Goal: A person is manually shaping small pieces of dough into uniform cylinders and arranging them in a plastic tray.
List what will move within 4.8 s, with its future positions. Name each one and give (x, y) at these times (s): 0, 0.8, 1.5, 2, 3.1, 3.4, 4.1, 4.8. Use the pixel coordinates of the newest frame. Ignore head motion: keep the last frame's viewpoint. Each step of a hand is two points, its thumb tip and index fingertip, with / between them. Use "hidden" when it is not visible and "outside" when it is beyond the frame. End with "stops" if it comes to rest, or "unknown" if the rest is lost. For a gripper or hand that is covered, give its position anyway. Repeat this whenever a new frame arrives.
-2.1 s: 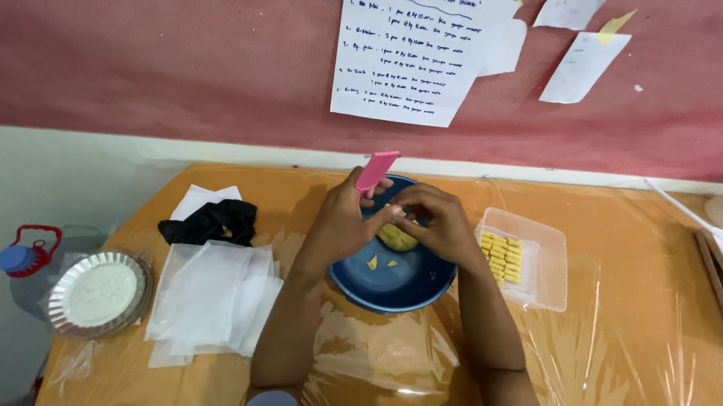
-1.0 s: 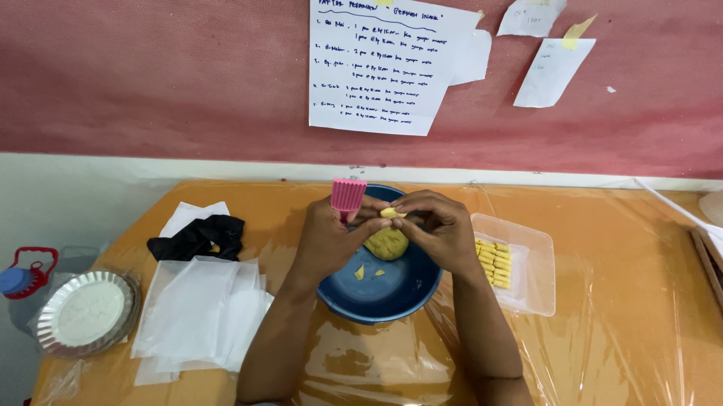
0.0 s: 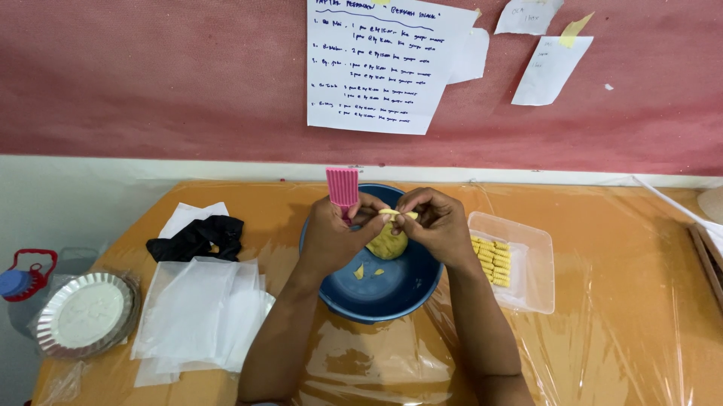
pink ridged plastic paddle: (342, 188) (338, 190) (352, 201) (342, 201) (368, 201) (380, 219) (368, 197) (387, 198)
left hand: (386, 219)/(360, 227) (383, 217)/(348, 230) (384, 216)/(382, 207) (382, 208)/(366, 220) (361, 228)/(343, 226) (364, 235)/(346, 239) (363, 226)/(345, 230) (374, 221)/(380, 214)
right hand: (394, 217)/(402, 212) (392, 222)/(392, 207) (394, 218)/(392, 206) (389, 221)/(389, 216) (396, 212)/(396, 206) (388, 227)/(385, 214) (386, 245)/(379, 238) (396, 209)/(397, 200)

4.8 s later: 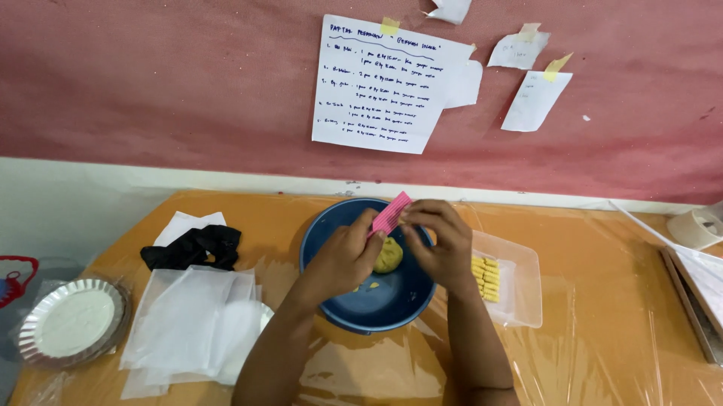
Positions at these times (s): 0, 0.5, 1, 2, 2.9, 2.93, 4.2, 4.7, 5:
pink ridged plastic paddle: (391, 214) (395, 211) (396, 208) (403, 212) (416, 221) (416, 221) (424, 229) stops
small piece of yellow dough: hidden (395, 213) (390, 219) (395, 220) (406, 232) (406, 232) (416, 235) stops
left hand: (378, 236)/(383, 230) (384, 231)/(391, 232) (381, 228)/(392, 232) (396, 216)/(388, 244) (394, 214)/(388, 257) (394, 214)/(388, 257) (402, 217)/(393, 263) stops
right hand: (400, 225)/(402, 216) (391, 221)/(393, 220) (391, 222)/(390, 224) (404, 225)/(409, 227) (410, 231)/(400, 240) (411, 230)/(400, 240) (407, 233)/(406, 245) (418, 218)/(408, 242) (419, 224)/(412, 239)

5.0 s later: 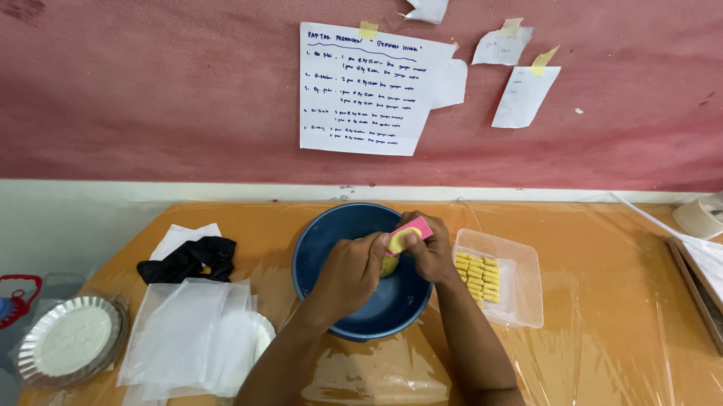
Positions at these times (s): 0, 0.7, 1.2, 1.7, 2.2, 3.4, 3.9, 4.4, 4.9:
pink ridged plastic paddle: (410, 233) (407, 236) (408, 232) (414, 224) (415, 226) (413, 223) (411, 218) (410, 218) (419, 221)
small piece of yellow dough: (403, 239) (402, 240) (408, 233) (415, 223) (416, 224) (415, 221) (411, 218) (411, 217) (420, 220)
left hand: (386, 225)/(378, 272) (385, 225)/(377, 270) (385, 249)/(394, 255) (382, 245)/(388, 253) (381, 246)/(389, 255) (386, 246)/(389, 246) (380, 242)/(389, 247) (379, 241)/(389, 248) (389, 248)/(394, 247)
right hand: (407, 229)/(402, 244) (415, 222)/(402, 242) (430, 212)/(411, 237) (418, 220)/(402, 241) (411, 217)/(403, 243) (395, 229)/(393, 244) (412, 226)/(397, 242) (395, 235)/(394, 249) (396, 229)/(394, 240)

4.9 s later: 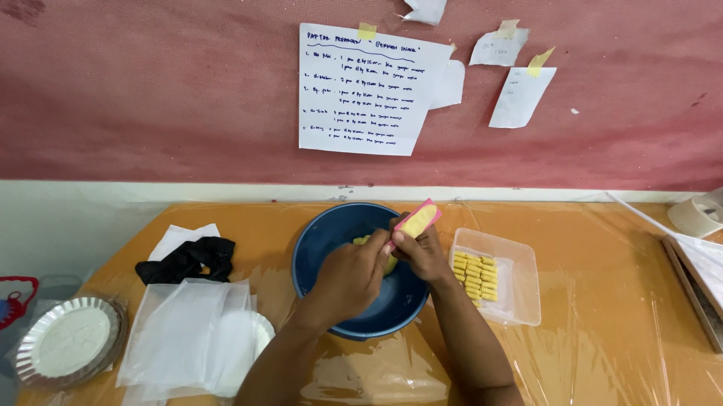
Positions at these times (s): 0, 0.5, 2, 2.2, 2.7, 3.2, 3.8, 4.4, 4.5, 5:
pink ridged plastic paddle: (417, 222) (415, 224) (414, 221) (402, 202) (385, 218) (353, 217) (349, 222) stops
small piece of yellow dough: (418, 221) (416, 223) (414, 220) (401, 201) (385, 213) (352, 217) (348, 222) stops
left hand: (387, 248)/(392, 247) (385, 246)/(393, 250) (383, 244)/(392, 251) (380, 234)/(388, 240) (383, 228)/(375, 217) (380, 236)/(378, 217) (375, 233)/(379, 221) (376, 236)/(372, 211) (375, 234)/(369, 213) (372, 231)/(369, 216)
right hand: (395, 230)/(393, 241) (402, 237)/(399, 242) (397, 231)/(393, 240) (393, 227)/(393, 226) (385, 240)/(387, 235) (380, 249)/(374, 252) (381, 249)/(375, 253) (385, 250)/(377, 255) (383, 248)/(375, 253) (380, 250)/(371, 252)

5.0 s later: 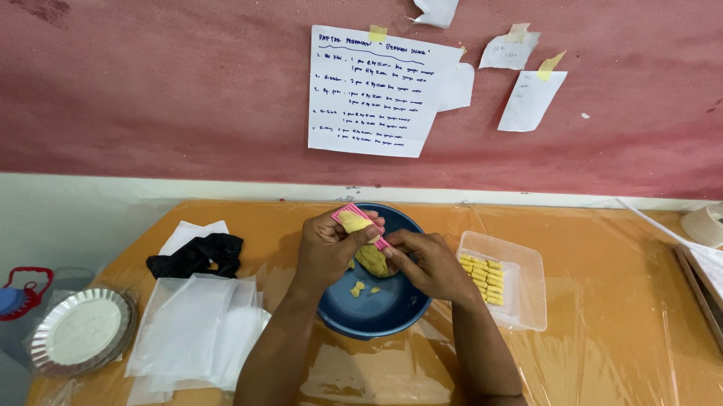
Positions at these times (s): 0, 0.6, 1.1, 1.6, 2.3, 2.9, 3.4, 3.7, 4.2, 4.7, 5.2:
pink ridged plastic paddle: (356, 222) (364, 219) (361, 222) (360, 224) (359, 227) (366, 218) (372, 220) (366, 227) (361, 229) (366, 217) (366, 213)
small piece of yellow dough: (355, 222) (364, 220) (360, 222) (359, 225) (357, 227) (365, 218) (372, 221) (366, 228) (361, 230) (366, 219) (364, 214)
left hand: (380, 229)/(377, 215) (381, 236)/(376, 204) (375, 224)/(376, 211) (378, 231)/(368, 206) (370, 220)/(364, 221) (376, 223)/(368, 213) (372, 243)/(367, 207) (364, 243)/(355, 194) (359, 244)/(356, 201) (361, 226)/(360, 188) (369, 219)/(369, 206)
right hand: (387, 249)/(378, 251) (393, 251)/(385, 253) (389, 252)/(381, 253) (389, 252)/(379, 255) (390, 250)/(380, 251) (395, 246)/(385, 246) (403, 243)/(391, 252) (403, 244)/(393, 257) (398, 249)/(385, 258) (404, 238)/(390, 241) (402, 233)/(387, 237)

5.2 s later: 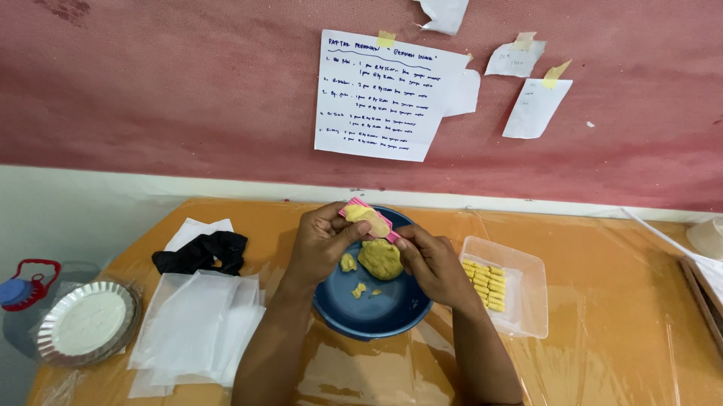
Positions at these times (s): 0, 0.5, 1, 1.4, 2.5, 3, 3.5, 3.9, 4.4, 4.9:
small piece of yellow dough: (365, 219) (358, 212) (351, 212) (350, 216) (357, 215) (356, 216) (357, 218) (352, 219) (361, 209) (350, 208)
left hand: (370, 224)/(370, 211) (372, 219)/(369, 194) (364, 211)/(362, 201) (364, 210)/(364, 211) (371, 214)/(361, 202) (369, 212)/(363, 208) (366, 214)/(353, 201) (361, 209)/(352, 207) (362, 206)/(352, 200) (354, 200)/(352, 196)
right hand: (402, 239)/(387, 242) (393, 233)/(387, 230) (387, 236)/(386, 231) (387, 239)/(380, 236) (395, 240)/(382, 244) (396, 240)/(382, 240) (396, 238)/(382, 239) (396, 239)/(382, 241) (401, 234)/(390, 233) (388, 234)/(387, 228)

